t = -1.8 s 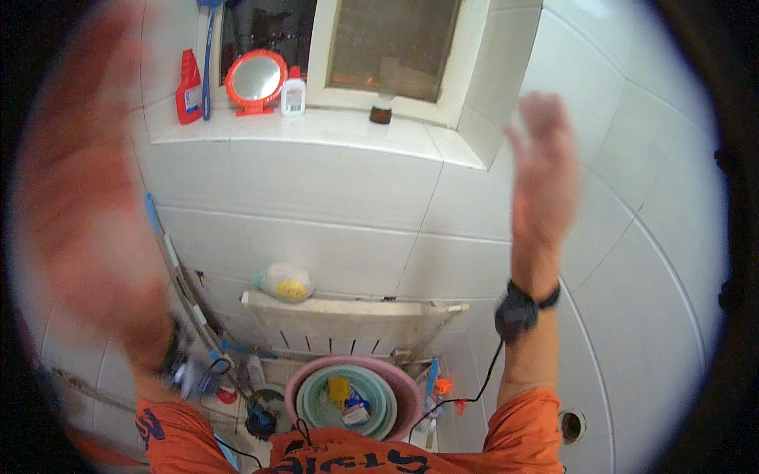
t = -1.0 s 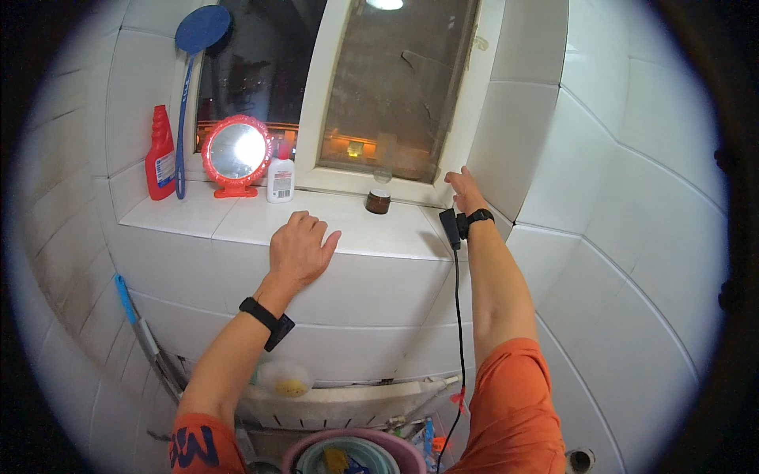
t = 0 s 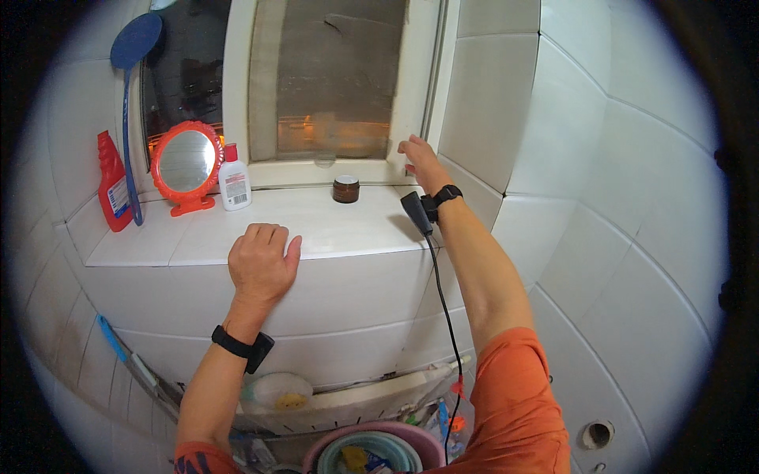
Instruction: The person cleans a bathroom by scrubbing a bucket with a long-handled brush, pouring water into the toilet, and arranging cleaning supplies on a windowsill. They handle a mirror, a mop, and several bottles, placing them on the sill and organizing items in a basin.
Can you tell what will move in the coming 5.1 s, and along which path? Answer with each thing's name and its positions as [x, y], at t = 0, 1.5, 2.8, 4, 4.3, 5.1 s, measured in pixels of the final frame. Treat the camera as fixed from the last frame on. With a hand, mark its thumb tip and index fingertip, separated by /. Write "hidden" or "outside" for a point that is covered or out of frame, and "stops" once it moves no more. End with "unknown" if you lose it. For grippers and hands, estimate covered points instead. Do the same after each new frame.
white-framed sliding window sash: [328, 85] [315, 91] [312, 107] [349, 93] [323, 113] hidden
left hand: [296, 242]/[285, 238] [301, 247]/[287, 237] [302, 247]/[288, 236] [313, 248]/[291, 238] [314, 246]/[292, 237] outside
right hand: [398, 148]/[410, 138] [415, 123]/[418, 129] [379, 128]/[412, 113] [418, 130]/[440, 112] [432, 205]/[431, 188] outside

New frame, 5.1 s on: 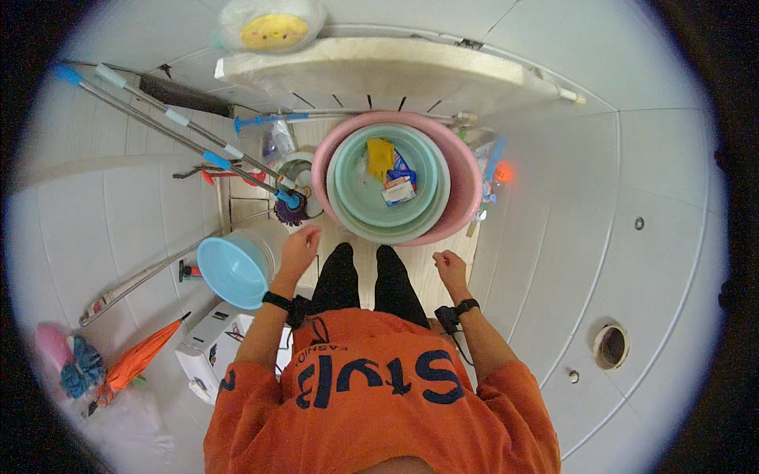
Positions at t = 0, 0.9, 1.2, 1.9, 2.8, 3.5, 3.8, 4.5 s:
yellow rubber glove: [379, 158] [379, 158] [379, 158] [376, 156] [346, 210] [309, 188] [308, 174] [287, 188]
blue cleaner bottle with red cap: [401, 169] [401, 169] [401, 169] [401, 169] [396, 167] [374, 203] [350, 236] [341, 210]
small white and orange tube: [397, 182] [397, 182] [398, 187] [347, 216] [331, 217] [296, 206] [304, 198] [273, 211]
left hand: [319, 234]/[318, 230] [337, 276]/[336, 275] [346, 252]/[346, 248] [350, 229]/[348, 228] [342, 225]/[341, 228] [308, 204]/[310, 206] [310, 194]/[312, 192] [285, 201]/[290, 193]
right hand: [435, 255]/[437, 255] [406, 190]/[409, 183] [401, 200]/[404, 197] [382, 166]/[387, 162] [402, 188]/[413, 183] [389, 216]/[394, 212] [375, 250]/[374, 225] [337, 247]/[348, 223]

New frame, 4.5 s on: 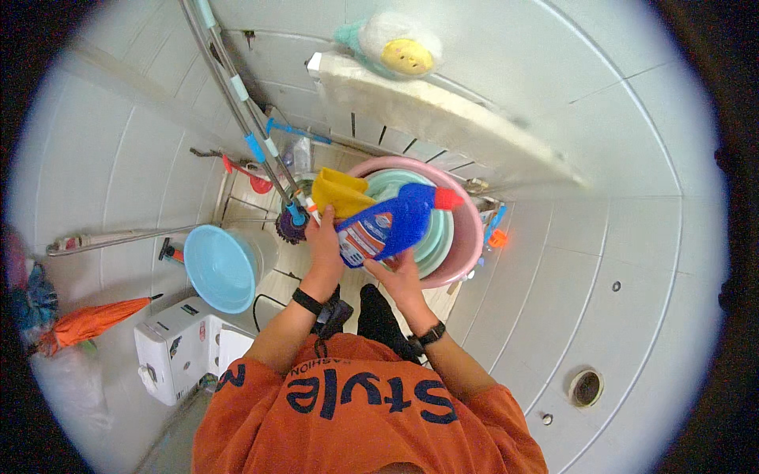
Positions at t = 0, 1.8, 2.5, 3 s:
yellow rubber glove: [339, 192] [190, 236] [191, 120] outside
small white and orange tube: [313, 211] [174, 262] [159, 165] [219, 154]
left hand: [325, 205]/[329, 200] [173, 254]/[179, 252] [162, 154]/[171, 164] [190, 140]/[220, 139]

